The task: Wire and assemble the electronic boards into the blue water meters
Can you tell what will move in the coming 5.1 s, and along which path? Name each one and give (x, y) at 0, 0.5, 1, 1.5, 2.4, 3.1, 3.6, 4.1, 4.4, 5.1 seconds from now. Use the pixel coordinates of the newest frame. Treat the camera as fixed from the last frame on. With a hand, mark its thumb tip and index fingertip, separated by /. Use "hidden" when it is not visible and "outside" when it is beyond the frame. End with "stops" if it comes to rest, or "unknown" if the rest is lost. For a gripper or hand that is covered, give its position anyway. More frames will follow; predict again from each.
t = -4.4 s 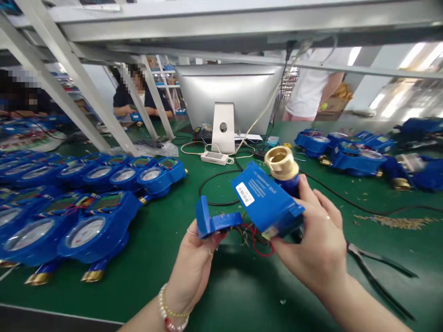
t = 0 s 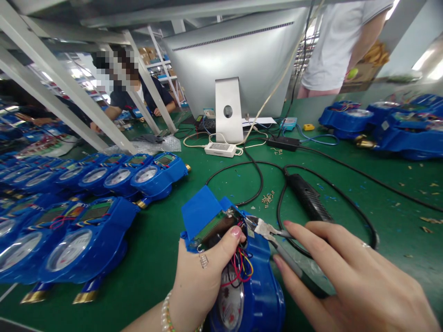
LCD circuit board in blue holder: (210, 221) (213, 220) (216, 219) stops
left hand: (237, 226)/(238, 229) (242, 224)/(241, 230) (242, 224)/(243, 237) (244, 221)/(243, 233) (237, 219)/(237, 213) (237, 218)/(238, 215) (239, 220)/(241, 222) (235, 219)/(242, 221) (238, 220)/(242, 243) (238, 221)/(239, 244)
right hand: (283, 257)/(286, 226) (281, 255)/(284, 226) (288, 251)/(286, 232) (284, 248)/(285, 228) (283, 247)/(283, 227) stops

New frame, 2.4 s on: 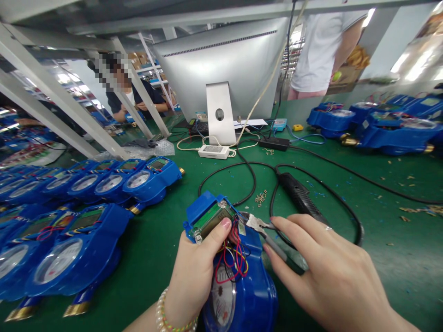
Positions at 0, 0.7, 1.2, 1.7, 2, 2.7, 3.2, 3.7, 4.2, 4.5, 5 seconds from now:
blue water meter body: (242, 280) (242, 279) (243, 280) (243, 281) (242, 280) (242, 282) (242, 282) (242, 280) (242, 281) (242, 279) (281, 285)
dark-handled cutting pliers: (273, 236) (272, 234) (272, 235) (271, 237) (271, 236) (272, 235) (273, 236) (273, 234) (275, 236) (276, 239) (336, 194)
left hand: (229, 218)/(229, 212) (228, 217)/(229, 214) (230, 219)/(232, 220) (227, 218)/(233, 220) (230, 219)/(234, 241) (230, 220)/(232, 242) (230, 222)/(231, 243) (230, 218)/(231, 244) (230, 220)/(233, 247) (233, 225)/(242, 235) (234, 226)/(243, 230)
right hand: (272, 242)/(273, 224) (270, 241)/(272, 221) (272, 242)/(272, 223) (271, 242)/(273, 227) (270, 241)/(272, 223) (270, 241)/(271, 221) (272, 242)/(272, 225) (273, 240)/(272, 220) (271, 243)/(265, 231) (275, 254)/(267, 252) (331, 200)/(335, 193)

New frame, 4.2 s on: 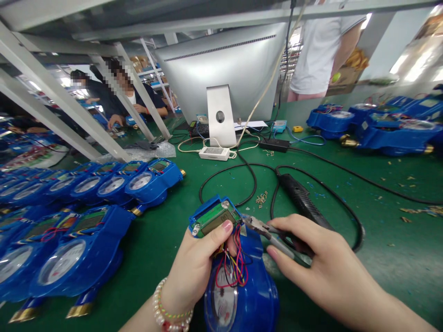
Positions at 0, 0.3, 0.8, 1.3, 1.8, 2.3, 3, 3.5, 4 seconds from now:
blue water meter body: (243, 281) (243, 280) (280, 289) stops
LCD circuit board in blue holder: (214, 218) (215, 217) (217, 218) (214, 217) (258, 208) (239, 199) (233, 206) (230, 211) (237, 214)
dark-handled cutting pliers: (276, 237) (277, 240) (336, 195) (399, 213) (401, 222) stops
left hand: (232, 221)/(235, 248) (234, 226)/(243, 236) (235, 227)/(244, 230) (234, 225)/(238, 220) (293, 234)/(292, 232) (266, 216)/(256, 227) (253, 213)/(246, 242) (250, 222)/(245, 248) (251, 224)/(256, 250)
right hand: (272, 244)/(266, 232) (276, 254)/(268, 253) (331, 201)/(335, 194) (376, 211)/(385, 203) (303, 254)/(296, 256) (303, 222)/(297, 225) (289, 211)/(282, 211) (291, 218)/(286, 221) (278, 203)/(274, 207)

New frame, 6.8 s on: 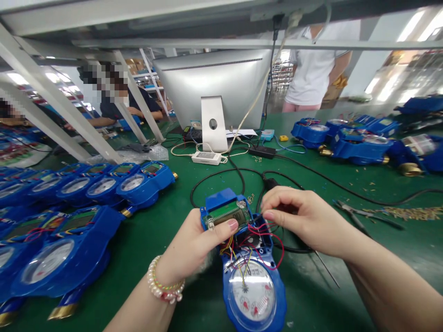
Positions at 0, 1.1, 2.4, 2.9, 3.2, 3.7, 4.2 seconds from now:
LCD circuit board in blue holder: (225, 211) (225, 221) (217, 212) (213, 206) (214, 207) (220, 215) (221, 219)
left hand: (242, 222)/(246, 217) (231, 224)/(242, 216) (225, 210)/(235, 206) (226, 208)/(234, 203) (229, 208)/(236, 209) (236, 217)/(245, 212) (236, 217)/(246, 214)
right hand: (262, 214)/(264, 219) (247, 216)/(247, 227) (252, 224)/(246, 224) (254, 230)/(251, 223) (252, 231)/(250, 228) (256, 214)/(260, 223) (258, 213)/(259, 220)

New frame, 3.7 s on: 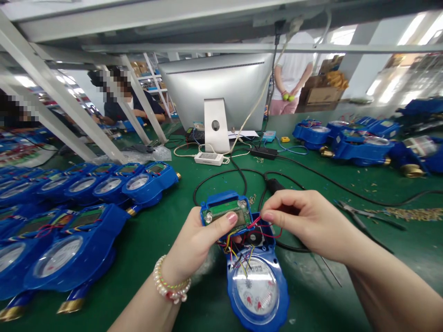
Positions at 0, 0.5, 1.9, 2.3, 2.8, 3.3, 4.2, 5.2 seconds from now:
LCD circuit board in blue holder: (225, 212) (226, 216) (227, 211) (229, 215) (229, 214) (228, 213) (232, 211) (243, 225)
left hand: (240, 214)/(249, 210) (241, 214)/(250, 212) (243, 229)/(246, 214) (249, 231)/(253, 220) (249, 230)/(253, 220) (243, 224)/(246, 208) (247, 225)/(249, 219) (225, 255)/(260, 240)
right hand: (260, 212)/(264, 220) (262, 211)/(262, 218) (265, 243)/(261, 219) (266, 235)/(261, 223) (263, 235)/(259, 221) (262, 238)/(261, 219) (267, 241)/(266, 222) (269, 232)/(263, 226)

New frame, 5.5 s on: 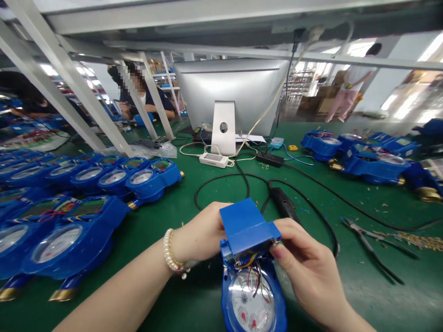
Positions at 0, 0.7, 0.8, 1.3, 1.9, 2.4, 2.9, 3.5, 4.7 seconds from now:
LCD circuit board in blue holder: (248, 231) (259, 241) (258, 240) (269, 237) (270, 234) (261, 224) (244, 215) (237, 212) (235, 212)
left hand: (256, 238)/(262, 239) (257, 242)/(267, 235) (253, 242)/(263, 236) (243, 248)/(248, 243) (230, 244)/(232, 245) (241, 257)/(232, 257) (232, 224)/(217, 242) (225, 217)/(215, 241) (225, 217)/(218, 241)
right hand: (271, 242)/(264, 234) (274, 249)/(266, 243) (273, 249)/(265, 244) (280, 249)/(272, 233) (278, 244)/(270, 237) (275, 237)/(268, 233) (284, 239)/(276, 221) (255, 252)/(246, 249) (248, 249)/(245, 243)

